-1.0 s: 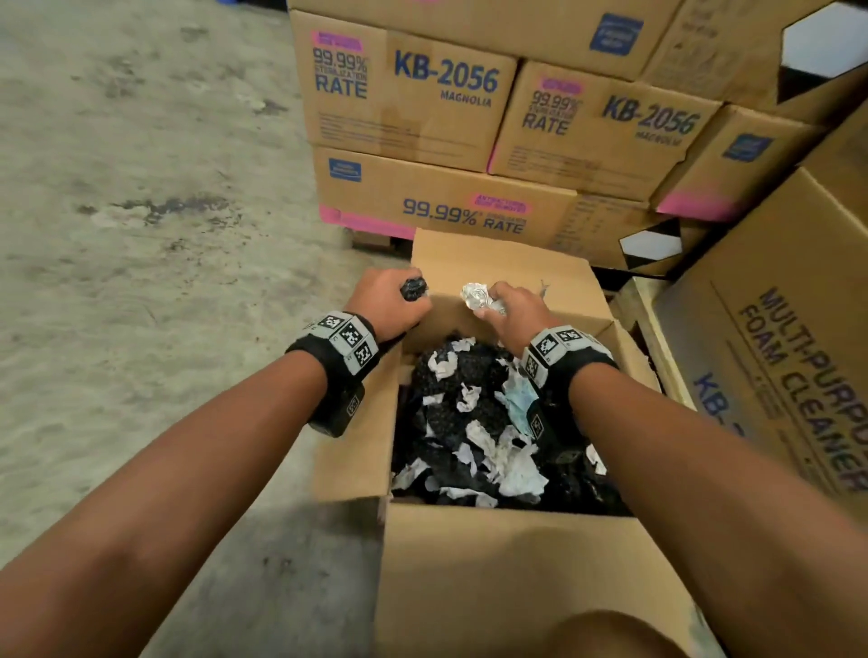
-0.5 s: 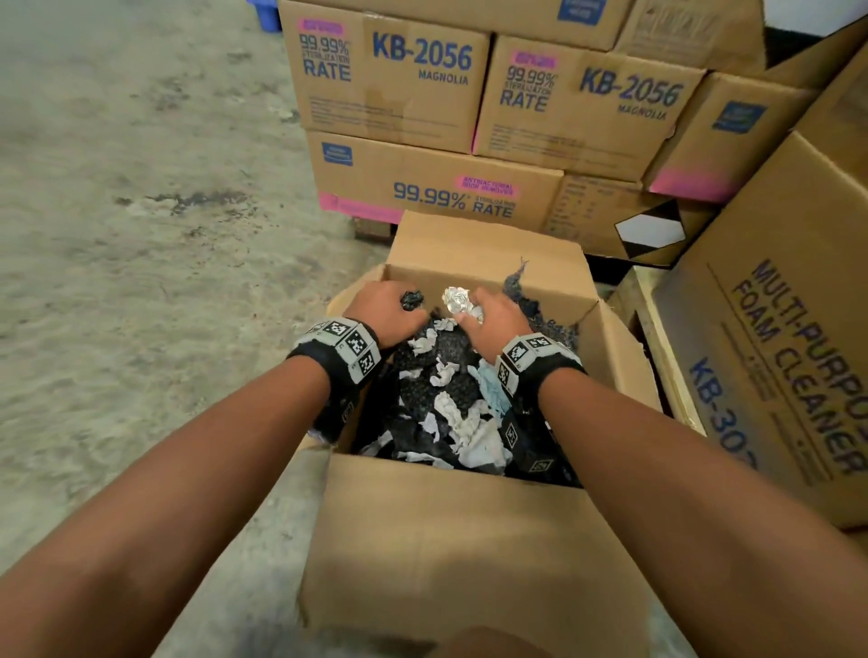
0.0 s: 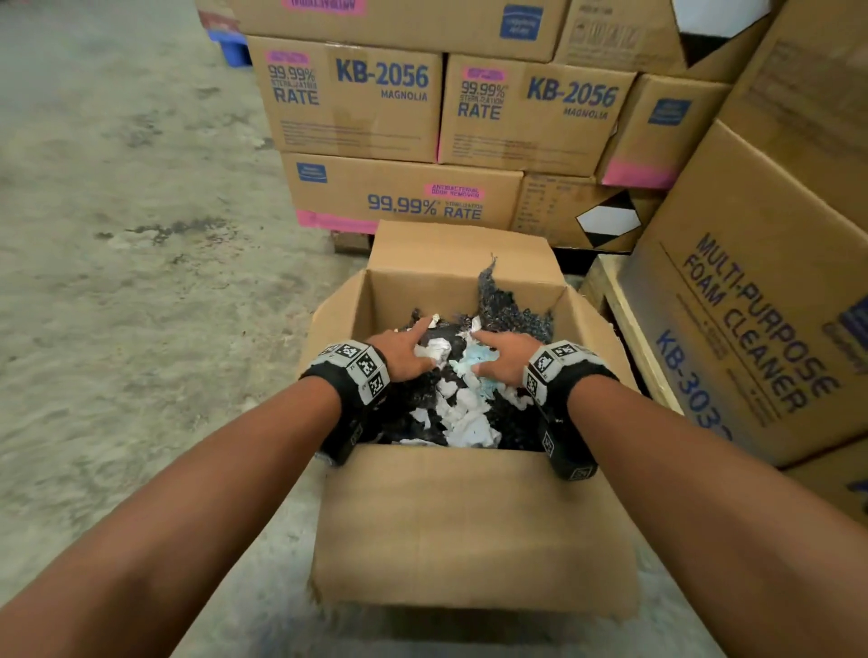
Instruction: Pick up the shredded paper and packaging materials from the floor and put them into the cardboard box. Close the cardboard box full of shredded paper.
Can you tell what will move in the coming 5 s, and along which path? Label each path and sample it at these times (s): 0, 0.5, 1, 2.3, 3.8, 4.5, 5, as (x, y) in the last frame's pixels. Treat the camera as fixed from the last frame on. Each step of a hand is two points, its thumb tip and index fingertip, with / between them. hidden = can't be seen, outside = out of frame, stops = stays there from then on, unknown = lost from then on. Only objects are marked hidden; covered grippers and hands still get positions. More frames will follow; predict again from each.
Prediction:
cardboard box with red print: (465, 387) (465, 387) (466, 389) (480, 391) (472, 390) (473, 371) (466, 364)
left hand: (436, 358)/(429, 315) (407, 356)/(403, 335) (338, 357)/(316, 363) (438, 412)/(429, 361) (341, 433)/(381, 410) (345, 404)/(356, 379) (396, 355)/(380, 317)
right hand: (471, 366)/(476, 330) (488, 368)/(488, 336) (586, 382)/(582, 328) (596, 377)/(604, 368) (602, 428)/(540, 402) (602, 427)/(599, 414) (559, 365)/(559, 346)

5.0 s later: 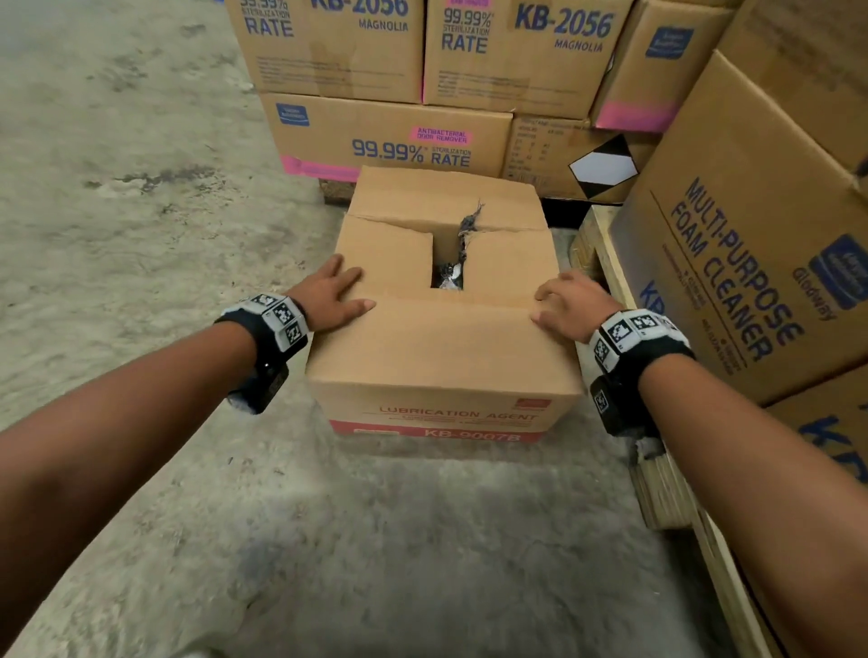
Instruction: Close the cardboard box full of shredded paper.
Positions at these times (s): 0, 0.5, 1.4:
left hand: (372, 302)/(358, 265) (396, 290)/(354, 233) (378, 287)/(335, 267)
right hand: (533, 314)/(536, 296) (510, 216)/(530, 212) (552, 259)/(552, 244)

